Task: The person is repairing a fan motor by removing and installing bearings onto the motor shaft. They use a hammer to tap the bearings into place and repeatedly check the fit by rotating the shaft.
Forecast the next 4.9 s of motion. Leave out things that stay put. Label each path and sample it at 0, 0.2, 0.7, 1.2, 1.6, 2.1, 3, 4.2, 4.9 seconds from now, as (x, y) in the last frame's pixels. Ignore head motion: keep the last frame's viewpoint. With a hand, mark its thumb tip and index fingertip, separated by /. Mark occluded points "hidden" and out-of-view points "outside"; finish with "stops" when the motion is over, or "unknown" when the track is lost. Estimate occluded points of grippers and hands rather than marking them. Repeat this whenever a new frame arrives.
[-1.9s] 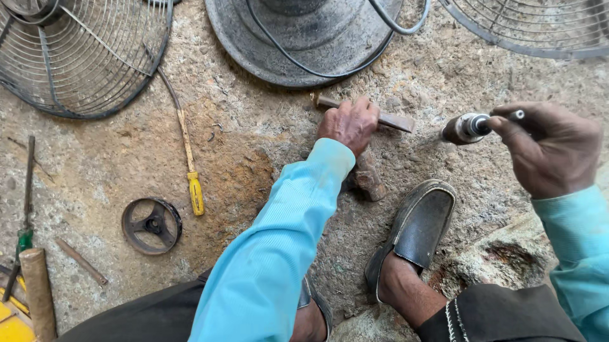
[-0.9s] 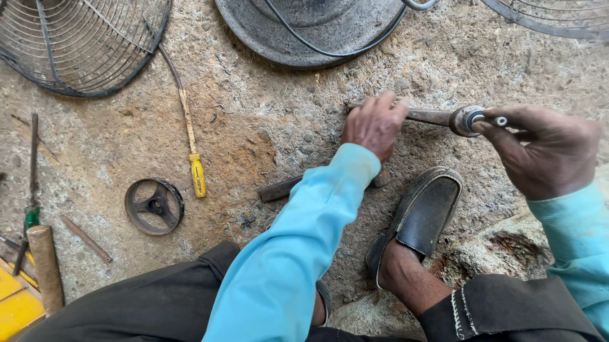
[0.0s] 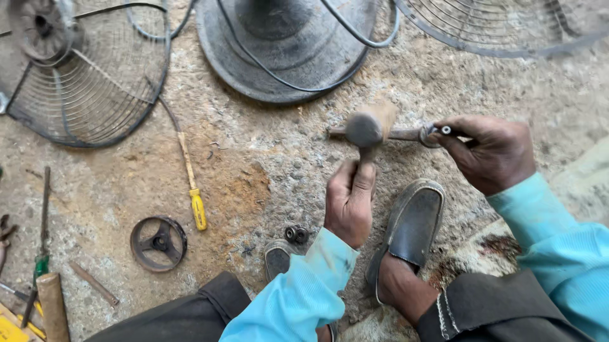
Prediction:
rusty hammer: (366, 152) (351, 150) (346, 201) (335, 179) (335, 179) (335, 179) (384, 161) (345, 189) (345, 189)
flat steel chisel: (379, 134) (379, 134) (379, 134) (369, 104) (375, 114) (372, 119) (386, 138) (370, 127) (372, 125)
motor rotor shaft with bearings: (433, 135) (424, 121) (467, 118) (463, 106) (443, 110) (424, 116) (442, 136) (466, 107) (424, 123)
left hand: (365, 173)/(372, 187) (380, 157)/(378, 160) (359, 206)/(340, 200) (363, 111)/(361, 109) (361, 124)/(367, 118) (362, 122)/(368, 116) (375, 190)/(377, 197) (354, 125)/(361, 125) (356, 130)/(367, 120)
right hand: (437, 133)/(436, 122) (437, 131)/(438, 119) (496, 105)/(498, 95) (498, 87)/(497, 78) (458, 105)/(463, 98) (427, 121)/(434, 111) (444, 139)/(443, 126) (498, 88)/(499, 79) (424, 137)/(427, 123)

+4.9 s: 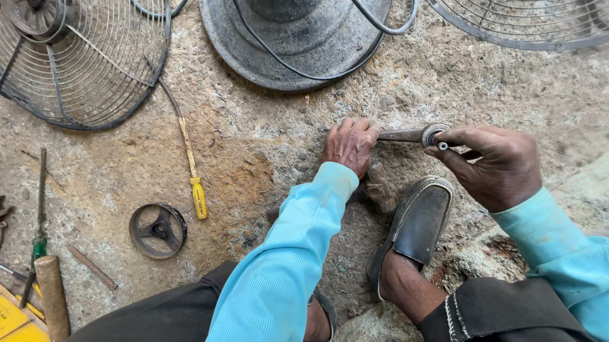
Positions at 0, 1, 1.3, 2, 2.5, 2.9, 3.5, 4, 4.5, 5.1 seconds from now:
rusty hammer: (347, 197) (371, 169) (375, 183) (357, 204) (357, 204) (357, 204) (357, 204) (363, 201) (384, 170) (358, 209)
flat steel chisel: (381, 136) (397, 191) (397, 191) (397, 191) (395, 144) (391, 135) (269, 117) stops
motor rotor shaft with bearings: (436, 139) (450, 151) (439, 172) (517, 124) (476, 127) (453, 135) (447, 140) (458, 150) (440, 145) (372, 119)
left hand: (364, 138)/(375, 129) (374, 216)/(379, 216) (382, 186)/(369, 198) (355, 194)/(344, 191) (367, 145)/(376, 142) (371, 134)/(381, 133) (382, 156)/(368, 135) (373, 214)/(358, 218) (387, 180)/(378, 199) (357, 224)/(341, 217)
right hand: (435, 153)/(439, 138) (446, 157)/(451, 144) (442, 164)/(447, 152) (565, 100)/(564, 100) (503, 122)/(509, 112) (466, 136)/(470, 128) (449, 147)/(456, 135) (461, 153)/(464, 141) (457, 158)/(460, 147) (419, 169)/(415, 120)

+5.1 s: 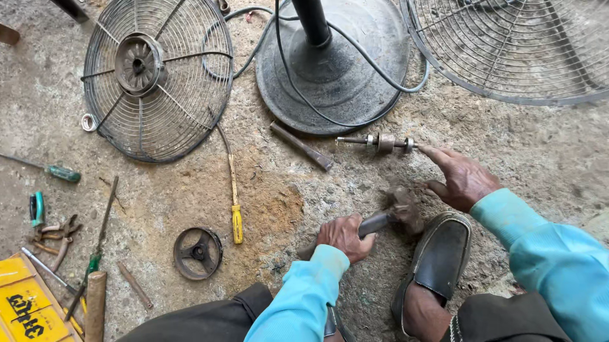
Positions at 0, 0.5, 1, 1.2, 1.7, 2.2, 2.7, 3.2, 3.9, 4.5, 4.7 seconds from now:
rusty hammer: (373, 223) (354, 215) stops
motor rotor shaft with bearings: (383, 143) (376, 128) (404, 164) (403, 192) (409, 210) (425, 224) (434, 225) (470, 194) (469, 188) (475, 159) (472, 159)
left hand: (372, 235)/(358, 230) (380, 143)/(379, 112) (398, 176)/(407, 145) (413, 193)/(422, 164) (417, 217)/(429, 181) (423, 248)/(437, 209) (439, 245)/(452, 206) (464, 186)/(460, 175) (461, 191)/(462, 183) (304, 166)/(311, 151) (301, 161)/(310, 148)
right hand: (426, 185)/(419, 143) (441, 183)/(437, 146) (444, 187)/(451, 144) (447, 213)/(442, 177) (448, 234)/(447, 197) (452, 242)/(460, 189) (458, 231)/(464, 185) (499, 227)/(495, 211) (524, 203)/(518, 197) (500, 154)/(495, 145) (499, 158)/(491, 145)

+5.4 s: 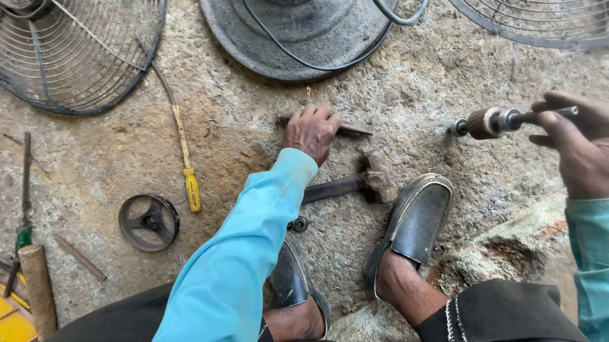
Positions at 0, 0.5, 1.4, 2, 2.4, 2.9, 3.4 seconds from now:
rusty hammer: (340, 186) (340, 186) (340, 186) (389, 185) (408, 164) (363, 206) (352, 191)
flat steel chisel: (325, 124) (400, 125) (436, 142) (436, 142) (436, 142) (436, 142) (393, 114)
motor rotor shaft with bearings: (501, 121) (486, 125) (479, 136) (482, 145) (491, 137) (492, 138) (487, 121)
left hand: (332, 124)/(336, 122) (402, 123)/(413, 123) (378, 175)/(358, 152) (392, 202)/(389, 212) (423, 187)/(412, 184) (363, 216)/(344, 219) (363, 109)/(369, 104)
right hand: (548, 117)/(549, 99) (518, 115)/(517, 107) (492, 145)/(495, 133) (487, 153)/(489, 138) (489, 152)/(490, 134) (520, 128)/(522, 112) (519, 112)/(519, 99)

